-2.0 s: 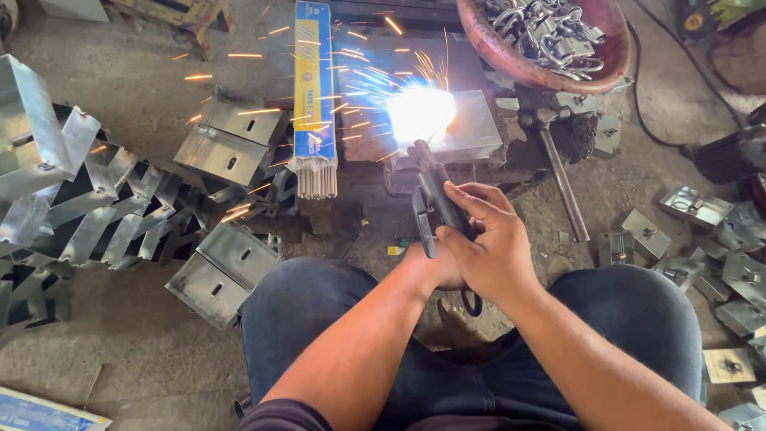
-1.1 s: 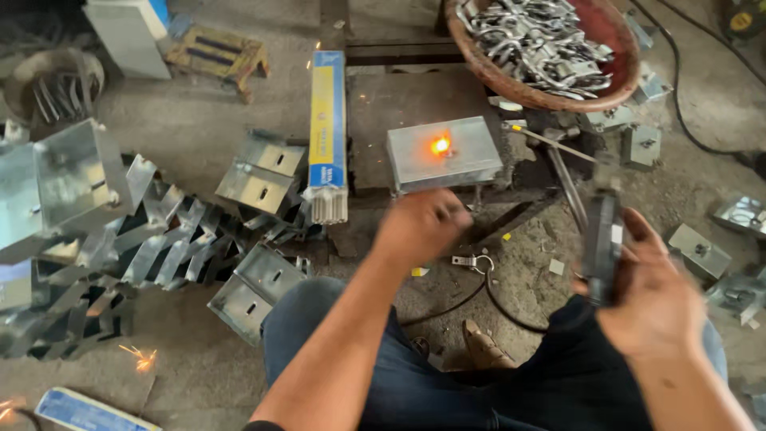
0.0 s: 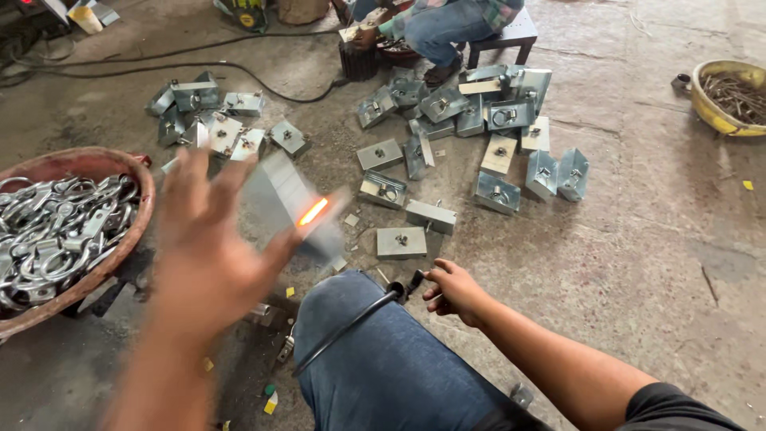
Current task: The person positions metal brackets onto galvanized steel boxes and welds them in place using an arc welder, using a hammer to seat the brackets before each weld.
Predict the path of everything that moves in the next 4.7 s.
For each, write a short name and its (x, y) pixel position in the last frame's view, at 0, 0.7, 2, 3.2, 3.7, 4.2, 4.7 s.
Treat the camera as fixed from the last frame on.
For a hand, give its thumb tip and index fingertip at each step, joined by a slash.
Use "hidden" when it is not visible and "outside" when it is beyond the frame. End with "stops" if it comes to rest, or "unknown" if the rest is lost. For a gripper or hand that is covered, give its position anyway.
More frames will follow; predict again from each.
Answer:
galvanized steel box: (294, 211) (476, 178) hidden hidden hidden hidden hidden
metal-handled ball-peen hammer: (204, 300) (204, 300) (204, 300) (126, 359) (123, 406) (131, 393) outside
left hand: (298, 251)/(241, 185) outside outside outside outside outside outside
right hand: (429, 274)/(435, 262) (364, 233)/(363, 203) (278, 289)/(268, 274) (177, 380)/(179, 357) (166, 421)/(160, 396) (165, 409)/(156, 395) outside/(172, 411)

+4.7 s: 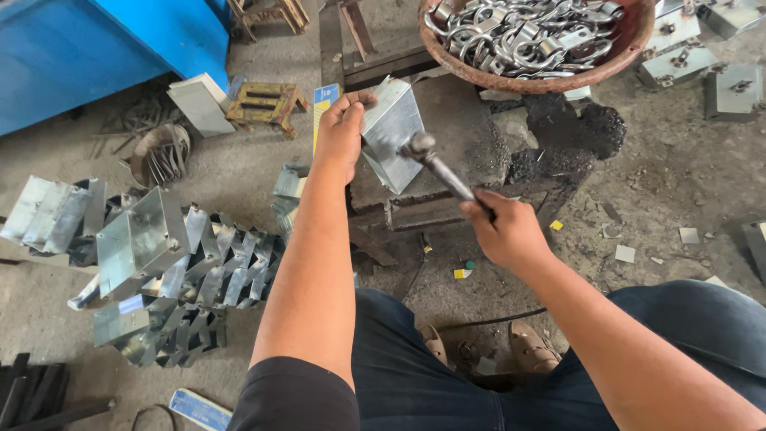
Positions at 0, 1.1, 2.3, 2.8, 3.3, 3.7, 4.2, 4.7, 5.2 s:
galvanized steel box: (393, 134) (423, 212) (423, 212) (423, 212) (425, 212) (425, 210) (435, 207) (391, 160) (405, 156)
metal-handled ball-peen hammer: (450, 180) (553, 193) (567, 200) (564, 200) (610, 123) (447, 225) (548, 224) (554, 170) (565, 159)
steel ring bracket: hidden hidden (408, 177) (417, 191) (413, 190) (411, 189) (419, 198) hidden hidden
left hand: (359, 106)/(372, 101) (513, 110)/(509, 85) (409, 156)/(407, 149) (414, 165)/(407, 162) (408, 157)/(403, 155) (410, 163)/(407, 162) (401, 178)/(399, 168) (401, 215)/(394, 196) (407, 142)/(400, 129)
right hand: (468, 204)/(474, 193) (539, 175)/(539, 194) (552, 190)/(554, 202) (552, 194)/(555, 204) (567, 211)/(589, 206) (478, 258)/(496, 238) (628, 241)/(588, 192) (577, 201)/(578, 164) (581, 202)/(596, 173)

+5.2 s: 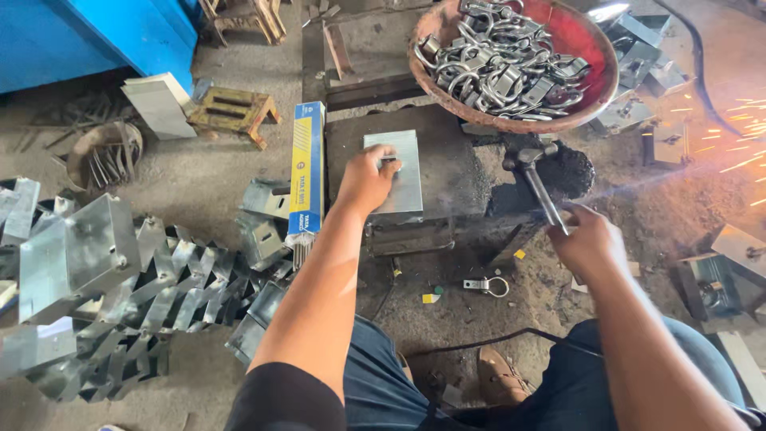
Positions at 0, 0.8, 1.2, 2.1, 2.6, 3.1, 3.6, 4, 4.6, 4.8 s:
black welding electrode holder: hidden hidden hidden (485, 210) (481, 208) (480, 208) (477, 208) (474, 208) (521, 187) (535, 185)
left hand: (400, 162)/(393, 149) (387, 155)/(385, 150) (385, 150)/(385, 146) (390, 153)/(388, 149) (389, 154)/(389, 149) (387, 153)/(386, 147) (389, 154)/(386, 151) (386, 154)/(383, 148) (387, 153)/(380, 150) (383, 161)/(365, 155)

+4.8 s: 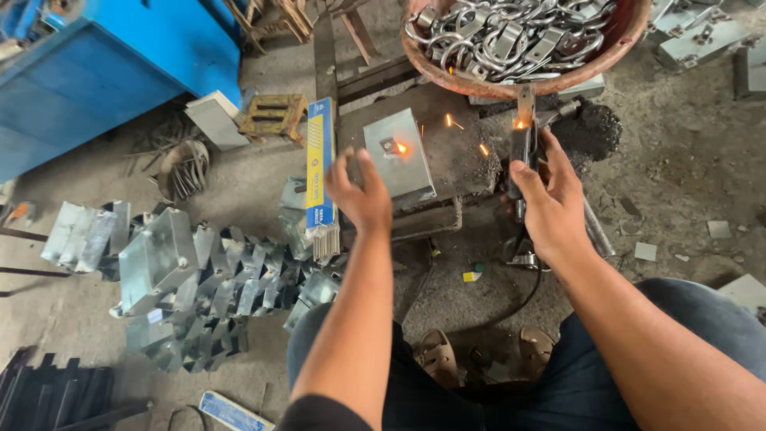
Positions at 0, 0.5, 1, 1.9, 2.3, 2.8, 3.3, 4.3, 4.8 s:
black welding electrode holder: (523, 156) (532, 155) (538, 156) (485, 189) (486, 189) (484, 188) (484, 188) (390, 259) (383, 257)
galvanized steel box: (400, 157) (387, 144) (394, 149) (410, 170) (410, 171) (407, 170) (411, 170) (392, 173) (392, 173)
left hand: (369, 154)/(353, 151) (418, 178)/(358, 170) (347, 198)/(397, 184) (368, 225)/(353, 163) (369, 224)/(354, 164) (370, 223)/(355, 165) (369, 222)/(354, 164) (488, 353)/(495, 305) (491, 347)/(501, 310)
right hand: (511, 165)/(531, 127) (521, 167)/(539, 134) (528, 166)/(542, 135) (475, 209)/(495, 169) (478, 206)/(490, 170) (479, 204)/(492, 170) (480, 203)/(493, 170) (407, 277)/(396, 247) (391, 277)/(379, 250)

